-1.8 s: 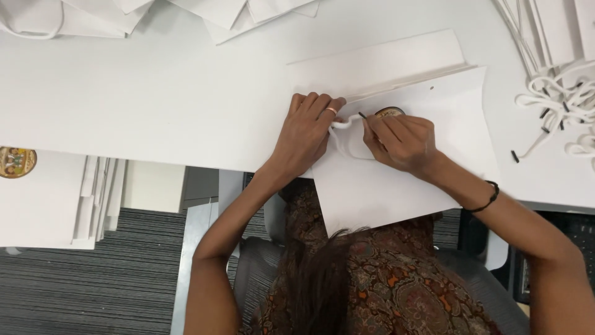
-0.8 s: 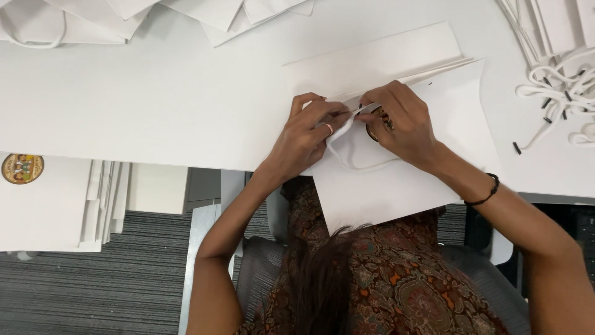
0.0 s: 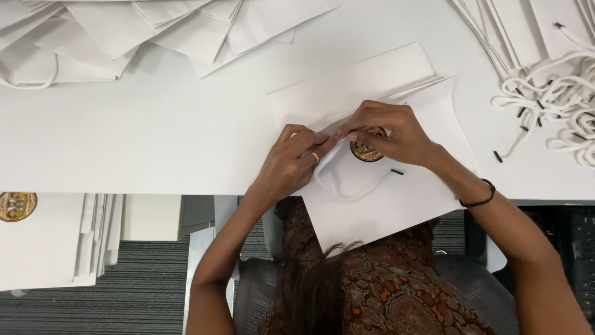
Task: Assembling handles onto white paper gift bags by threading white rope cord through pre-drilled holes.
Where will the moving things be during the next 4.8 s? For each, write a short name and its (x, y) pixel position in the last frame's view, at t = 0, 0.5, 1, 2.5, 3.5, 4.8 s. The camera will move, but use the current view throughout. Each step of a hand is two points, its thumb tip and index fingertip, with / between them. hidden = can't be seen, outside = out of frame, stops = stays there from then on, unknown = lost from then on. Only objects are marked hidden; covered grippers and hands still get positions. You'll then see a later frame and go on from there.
white rope cord with black tips: (330, 189) (338, 194) (341, 200) (364, 149) (363, 176) (361, 181)
left hand: (319, 156)/(334, 142) (328, 161)/(338, 147) (317, 147)/(320, 133) (322, 148)/(321, 141) (330, 177)/(333, 167) (327, 172)/(335, 167)
right hand: (349, 140)/(344, 130) (354, 124)/(357, 116) (397, 172)/(388, 162) (431, 133)/(430, 129) (407, 121)/(418, 107) (420, 113)/(420, 107)

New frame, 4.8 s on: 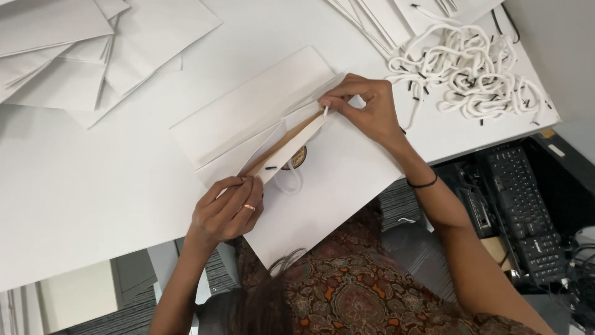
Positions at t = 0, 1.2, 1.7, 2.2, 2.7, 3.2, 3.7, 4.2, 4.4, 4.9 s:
white paper gift bag with round logo: (297, 163) (287, 179) (285, 181) (276, 182) (272, 181) (272, 181) (278, 180) stops
white rope cord with black tips: hidden hidden (410, 72) (341, 113) (248, 169) (251, 174) (279, 158) (323, 120) (270, 144) (260, 152)
left hand: (255, 187)/(259, 180) (240, 168)/(237, 162) (255, 190)/(252, 178) (265, 190)/(248, 172) (268, 198)/(256, 188) (267, 197)/(258, 191) stops
right hand: (323, 104)/(322, 98) (386, 188)/(371, 169) (421, 107)/(420, 107) unknown

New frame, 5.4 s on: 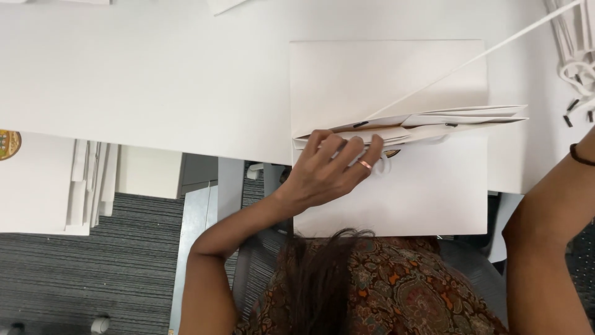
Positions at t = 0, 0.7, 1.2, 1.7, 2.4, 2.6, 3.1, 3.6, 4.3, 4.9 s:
white paper gift bag with round logo: (390, 144) (376, 147) (373, 144) (368, 142) (371, 142) (371, 142) (370, 141) (370, 139) (368, 137) (366, 138)
white rope cord with black tips: (382, 166) (382, 166) hidden hidden hidden hidden hidden hidden hidden (361, 148)
white rope cord with black tips: (479, 58) (444, 24) (387, 80) (394, 81) (397, 78) (395, 78) (393, 76) (393, 69) (390, 84) (498, 52)
left hand: (371, 155)/(376, 140) (364, 143)/(408, 128) (372, 168)/(404, 147) (370, 164)/(403, 143) (367, 163)/(400, 142) (367, 163)/(401, 142) (367, 159)/(400, 139) (367, 156)/(400, 137) (364, 155)/(397, 136) (332, 124)/(341, 104)
right hand: outside/(554, 19) (500, 41)/(494, 20) (440, 102)/(440, 93) (442, 125)/(433, 116) (462, 134)/(455, 118) (459, 138)/(454, 121) (452, 126)/(449, 117) (443, 122)/(432, 119) (432, 114)/(422, 114) (546, 38)/(536, 36)

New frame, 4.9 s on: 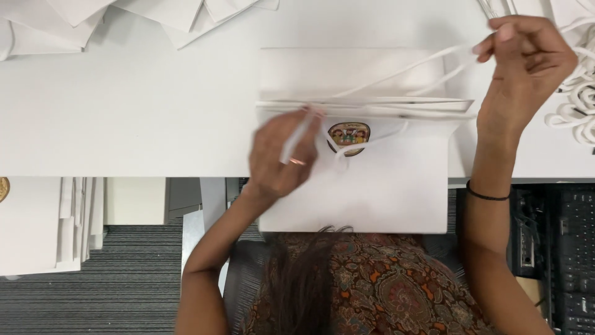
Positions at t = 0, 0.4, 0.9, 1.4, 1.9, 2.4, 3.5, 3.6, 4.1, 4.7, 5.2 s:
white paper gift bag with round logo: (353, 141) (353, 147) (279, 47) outside stops
white rope cord with black tips: (456, 51) (359, 127) stops
white paper gift bag with round logo: hidden hidden hidden outside outside outside (364, 75) (361, 75) (359, 114) (358, 123) (372, 123)
white rope cord with black tips: hidden hidden hidden hidden hidden hidden (515, 68) (509, 49) (369, 82) (362, 87) (417, 85)
left hand: (311, 130)/(315, 111) (260, 99)/(249, 127) (168, 72)/(124, 60) outside (304, 120)/(304, 104) (305, 119)/(302, 105) (337, 135)/(315, 91) (332, 137)/(316, 87) (316, 145)/(321, 97) (314, 140)/(331, 96) (341, 116)/(339, 92)
right hand: (506, 34)/(496, 32) (454, 67)/(462, 76) (482, 61)/(485, 64) (446, 102)/(451, 94) (550, 2)/outside outside (523, 64)/(529, 60) (524, 50)/(526, 46) (434, 88)/(427, 64) (361, 121)/(358, 113) (352, 109)/(353, 101)

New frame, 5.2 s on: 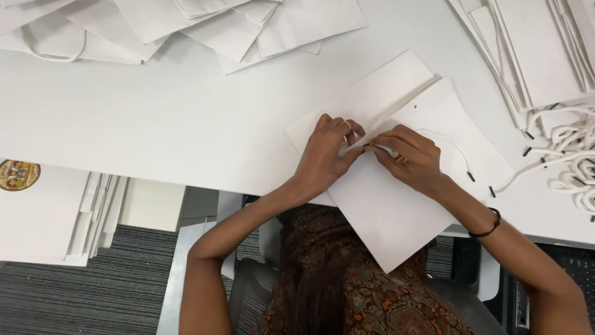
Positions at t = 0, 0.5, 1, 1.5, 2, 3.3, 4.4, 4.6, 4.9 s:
white paper gift bag with round logo: (398, 160) (402, 157) (404, 159) (401, 164) (403, 157) (411, 157) (365, 165) (365, 162) (371, 163)
white rope cord with black tips: (432, 133) (433, 128) (435, 129) (433, 133) (431, 133) (438, 134) (455, 154) (458, 158) (404, 184)
left hand: (361, 152)/(362, 131) (357, 145)/(357, 134) (358, 148)/(363, 136) (358, 148)/(361, 134) (361, 155)/(364, 137) (362, 148)/(357, 144) (328, 134)/(323, 139) (339, 134)/(322, 139) (351, 147)/(340, 143)

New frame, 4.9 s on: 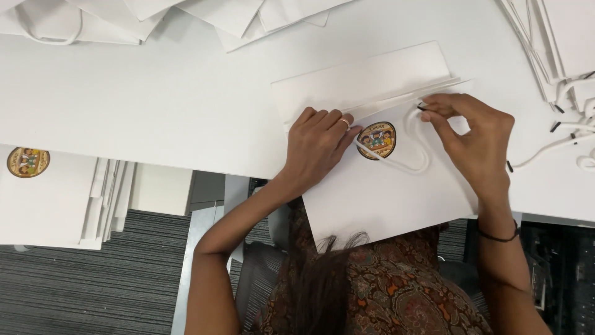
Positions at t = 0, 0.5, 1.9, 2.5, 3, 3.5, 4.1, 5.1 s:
white rope cord with black tips: (414, 169) (412, 175) (417, 185) (416, 188) stops
left hand: (358, 129)/(346, 125) (358, 138)/(350, 136) (360, 146)/(356, 147) stops
right hand: (428, 113)/(432, 106) (427, 108)/(437, 100) (430, 122)/(433, 116) (430, 130)/(429, 115) (436, 111)/(432, 106) (433, 137)/(432, 116) (429, 134)/(429, 119) (431, 129)/(430, 115)

